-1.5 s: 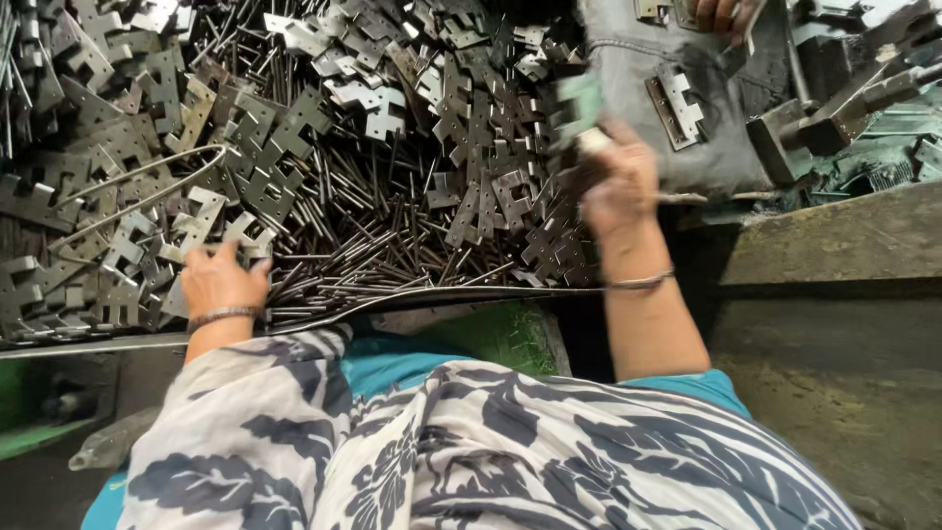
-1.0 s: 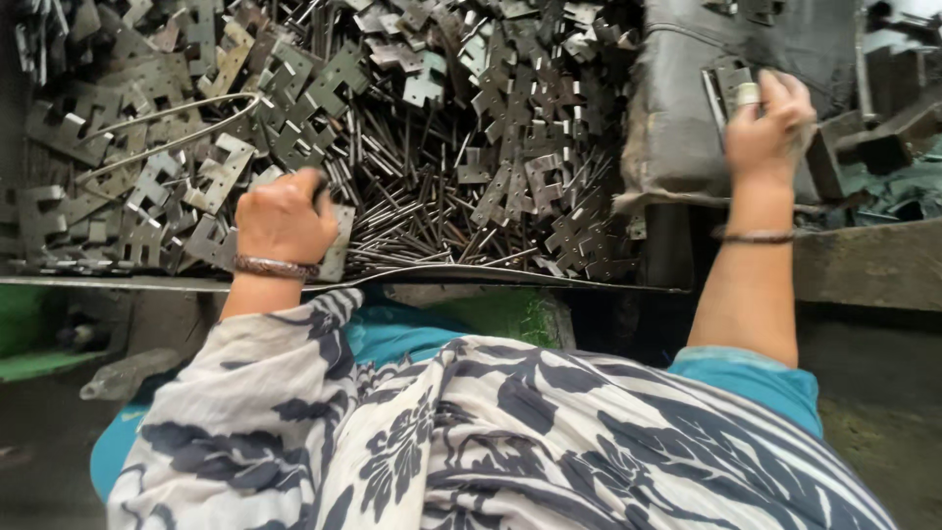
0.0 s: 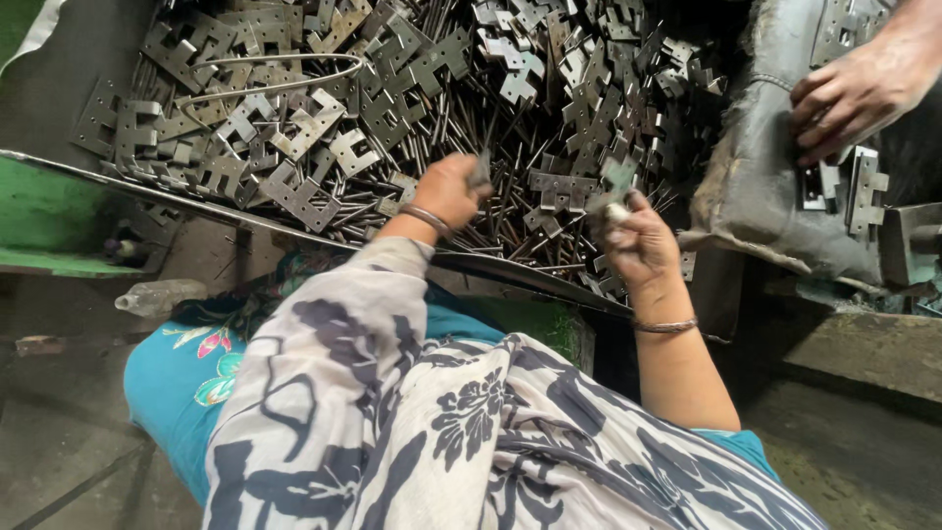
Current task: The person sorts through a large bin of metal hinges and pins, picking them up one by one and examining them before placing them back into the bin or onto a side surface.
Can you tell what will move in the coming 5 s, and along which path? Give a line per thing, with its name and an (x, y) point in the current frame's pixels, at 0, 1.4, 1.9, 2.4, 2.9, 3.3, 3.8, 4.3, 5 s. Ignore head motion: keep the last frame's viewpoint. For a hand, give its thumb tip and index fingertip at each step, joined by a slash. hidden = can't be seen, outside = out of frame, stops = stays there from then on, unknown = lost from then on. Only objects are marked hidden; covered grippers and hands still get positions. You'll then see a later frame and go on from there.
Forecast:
silver hinge leaf: (615, 184) (821, 178) stops
dull steel hinge leaf: hidden hidden (394, 108) (462, 158) (531, 164) outside (846, 188) stops
dark steel hinge leaf: (562, 188) (562, 188) (601, 177) (602, 162) (546, 156) outside (846, 185) stops
gray steel hinge leaf: hidden hidden hidden hidden hidden hidden (383, 130) (474, 199) (468, 193)
perforated steel hinge leaf: hidden hidden hidden hidden hidden (572, 194) (548, 172) (597, 195) (477, 192)
left hand: (477, 194)/(468, 180) (411, 208)/(408, 171) (414, 137)/(408, 107) (473, 181)/(474, 168) (510, 181)/(510, 165) (342, 190)/(281, 163) (381, 124)/(387, 90) (455, 181)/(464, 173) (454, 153)/(483, 167)
right hand: (624, 205)/(625, 185) (659, 195)/(677, 164) (600, 199)/(603, 177) (600, 185)/(606, 160) (565, 201)/(569, 154) (916, 162)/outside (574, 220)/(541, 186) (590, 208)/(597, 194) (482, 223)/(479, 169)

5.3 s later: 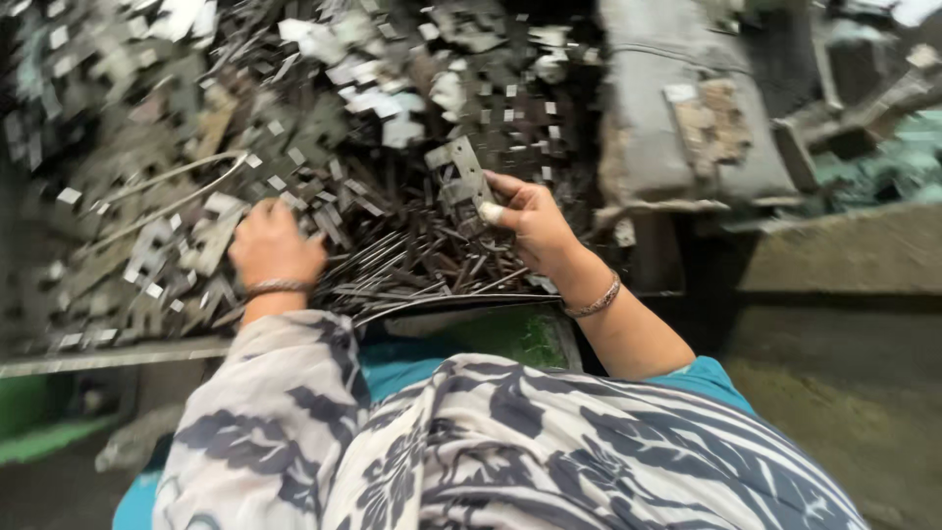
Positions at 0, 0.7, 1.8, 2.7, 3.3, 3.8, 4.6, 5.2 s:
gray steel hinge leaf: (458, 180) (689, 113) hidden hidden hidden hidden hidden hidden
perforated steel hinge leaf: (461, 177) (691, 113) hidden hidden hidden hidden hidden hidden
pale steel hinge leaf: hidden hidden (339, 247) (375, 234) (739, 64) hidden hidden hidden
brownish hinge leaf: hidden hidden (452, 228) (372, 232) (739, 63) (705, 124) stops
tan steel hinge leaf: hidden hidden hidden hidden (229, 220) (264, 230) (323, 239) (463, 154)
dark steel hinge leaf: hidden hidden hidden hidden hidden hidden (456, 212) (462, 155)
left hand: (323, 237)/(288, 203) (310, 244)/(301, 218) (325, 253)/(330, 245) (384, 253)/(385, 226) (305, 255)/(291, 242) (258, 209)/(274, 203) (359, 226)/(366, 222) (325, 216)/(302, 212)
right hand: (484, 209)/(476, 173) (690, 102)/(705, 67) (493, 195)/(479, 189) (404, 252)/(384, 210) (738, 78)/(754, 64) (455, 154)/(472, 99) (461, 209)/(449, 159) (494, 170)/(478, 138)

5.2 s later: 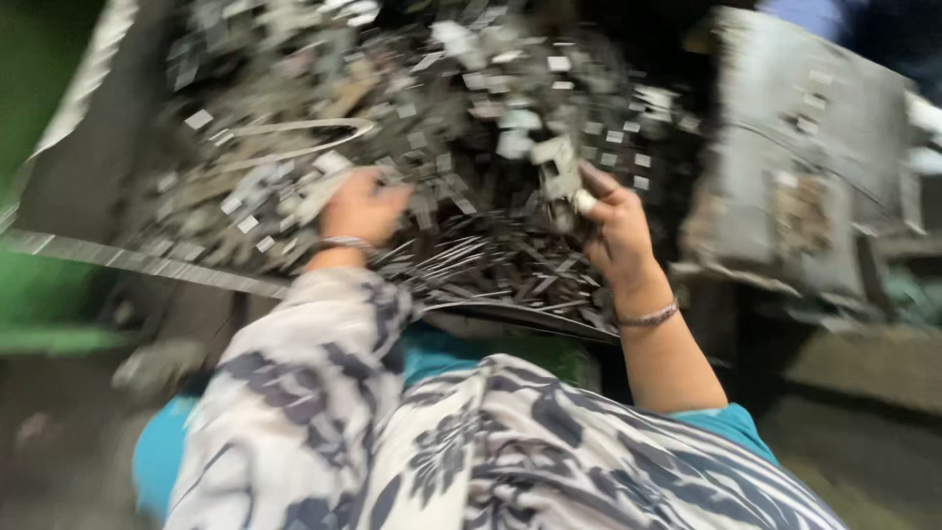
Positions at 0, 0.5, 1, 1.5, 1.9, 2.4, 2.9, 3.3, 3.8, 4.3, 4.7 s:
tan steel hinge leaf: (556, 177) (771, 158) (776, 173) (776, 173) hidden hidden hidden hidden hidden hidden hidden
dark steel hinge leaf: (556, 177) (771, 158) (776, 173) (776, 173) hidden hidden hidden hidden hidden hidden hidden
dull steel hinge leaf: hidden hidden (364, 133) (404, 166) (444, 213) (850, 151) (799, 187) (799, 187) (799, 187) (799, 187) hidden
tan notched hinge leaf: hidden hidden (546, 205) (594, 201) (450, 215) (850, 151) (799, 187) (799, 187) (799, 187) (799, 187) hidden
gray steel hinge leaf: hidden hidden hidden hidden hidden (418, 114) (467, 193) (458, 179) (407, 147) (469, 247) (493, 200)
dark notched hinge leaf: hidden hidden hidden hidden hidden hidden hidden (581, 148) (595, 118) (480, 249) (495, 196)
left hand: (402, 196)/(380, 186) (337, 204)/(328, 184) (363, 152)/(370, 124) (428, 165)/(434, 167) (425, 176)/(462, 192) (415, 170)/(395, 106) (468, 197)/(463, 158) (444, 191)/(459, 174) (426, 155)/(423, 149) (464, 223)/(492, 233) (465, 194)/(452, 182)
right hand: (575, 199)/(567, 166) (741, 159)/(758, 142) (549, 227)/(545, 193) (613, 170)/(599, 153) (466, 238)/(455, 187) (836, 188)/(868, 148) (554, 171)/(574, 121) (581, 153)/(580, 136) (595, 138)/(594, 122) (497, 268)/(477, 259) (501, 239)/(501, 193)

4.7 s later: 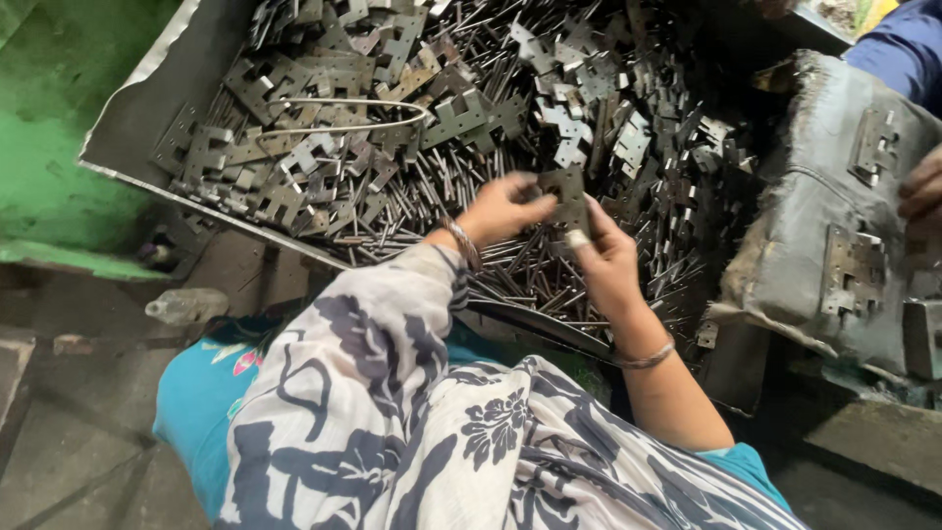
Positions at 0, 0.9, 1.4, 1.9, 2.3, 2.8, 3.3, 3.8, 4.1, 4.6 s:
gray steel hinge leaf: (564, 199) (894, 233) (894, 233) (894, 233) (894, 233) hidden hidden hidden hidden hidden
dark notched hinge leaf: (567, 196) (894, 233) (894, 233) (894, 233) (894, 233) hidden hidden hidden hidden hidden
silver notched hinge leaf: hidden (521, 120) (483, 141) (521, 152) (532, 171) (532, 254) (938, 214) (895, 217) stops
dark steel hinge leaf: hidden hidden (630, 190) (675, 244) (640, 237) (537, 257) (938, 214) (895, 217) stops
tarnished hinge leaf: hidden hidden hidden hidden hidden hidden (404, 148) (457, 153) (512, 159) (494, 190)
brown notched hinge leaf: hidden hidden hidden hidden hidden hidden (546, 200) (546, 200) (550, 196) (613, 235)
left hand: (534, 190)/(520, 177) (499, 155)/(480, 122) (486, 133)/(497, 131) (520, 172)/(524, 169) (523, 164)/(529, 167) (539, 205)/(549, 211) (416, 189)/(378, 166) (451, 192)/(451, 184) (499, 181)/(496, 172) (462, 197)/(462, 200)
right hand: (569, 237)/(576, 193) (808, 213)/(817, 185) (619, 210)/(634, 170) (655, 250)/(667, 233) (660, 221)/(672, 209) (555, 270)/(553, 206) (906, 233)/outside (650, 229)/(659, 196) (562, 226)/(569, 184) (613, 257)/(617, 231)

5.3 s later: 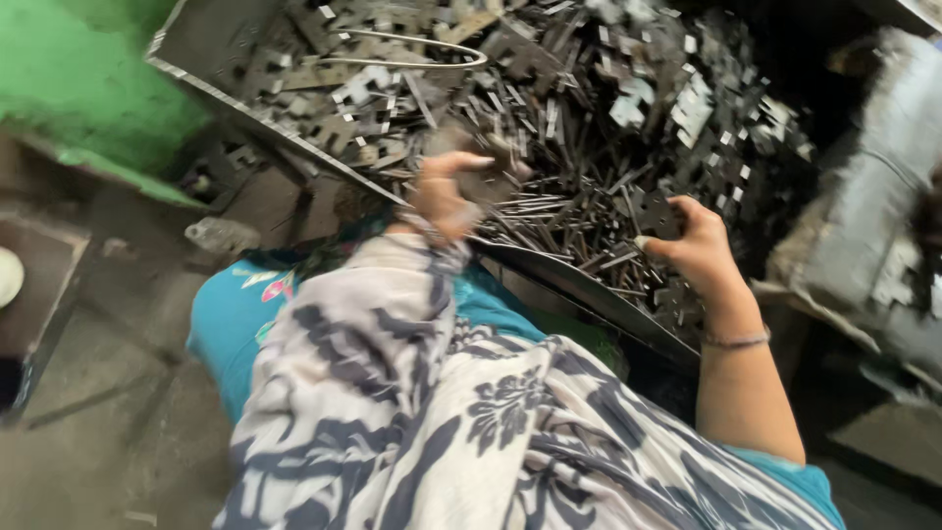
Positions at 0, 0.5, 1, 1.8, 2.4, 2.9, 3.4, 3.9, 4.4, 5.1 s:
tarnished hinge leaf: (486, 165) (634, 217) outside outside outside outside outside hidden hidden hidden
brown notched hinge leaf: (658, 218) (642, 212) outside outside outside outside outside hidden hidden hidden
pale notched hinge leaf: hidden hidden hidden (478, 98) (512, 209) (471, 146) (516, 173) (463, 136) (455, 174) (578, 187)
blue-gray hinge leaf: hidden hidden hidden hidden hidden hidden (671, 195) (658, 212) (736, 199) (591, 183)
left hand: (487, 157)/(511, 148) (598, 186)/(585, 174) (479, 163)/(461, 147) (495, 130)/(503, 91) (498, 203)/(496, 205) (491, 127)/(499, 135) (501, 184)/(515, 170) (487, 134)/(492, 128) (465, 141)/(476, 135) (546, 197)/(564, 179)
right hand: (640, 242)/(651, 211) (654, 240)/(654, 200) (912, 239)/outside (679, 211)/(701, 174) (690, 208)/(706, 171) (708, 170)/(719, 160) (720, 171)/(718, 164) (664, 211)/(669, 202) (766, 167)/(731, 141) (608, 213)/(606, 171)

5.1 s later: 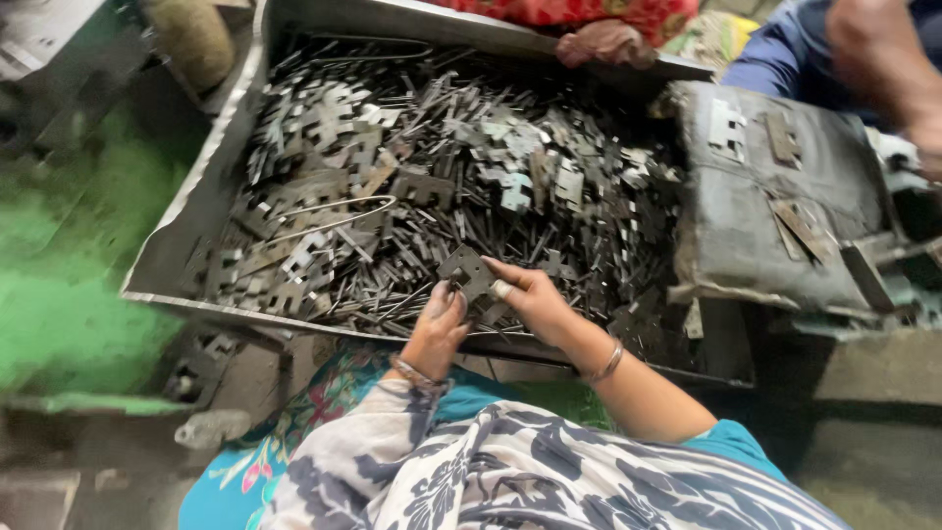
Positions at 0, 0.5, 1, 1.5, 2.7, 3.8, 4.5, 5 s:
bent wire tongs: (333, 215) (333, 215) (333, 215) (333, 215) (246, 191) (476, 235) (232, 252) hidden
pale notched hinge leaf: (462, 277) (680, 196) hidden hidden hidden hidden hidden hidden
blue-gray hinge leaf: (468, 271) (686, 194) (701, 201) (717, 209) (717, 209) hidden hidden hidden
dark brown hinge leaf: hidden hidden hidden (224, 379) (280, 335) (238, 364) stops
left hand: (439, 294)/(451, 274) (413, 304)/(392, 274) (406, 296)/(393, 272) (195, 410)/(200, 384) (277, 352)/(292, 350) (243, 360)/(248, 361) (247, 366)/(251, 362) (247, 361)/(256, 359)
right hand: (492, 288)/(478, 258) (688, 231)/(699, 193) (727, 214)/(756, 184) (380, 233)/(358, 194) (298, 211)/(273, 167) (504, 301)/(493, 243) (271, 281)/(255, 235) (242, 270)/(234, 237)

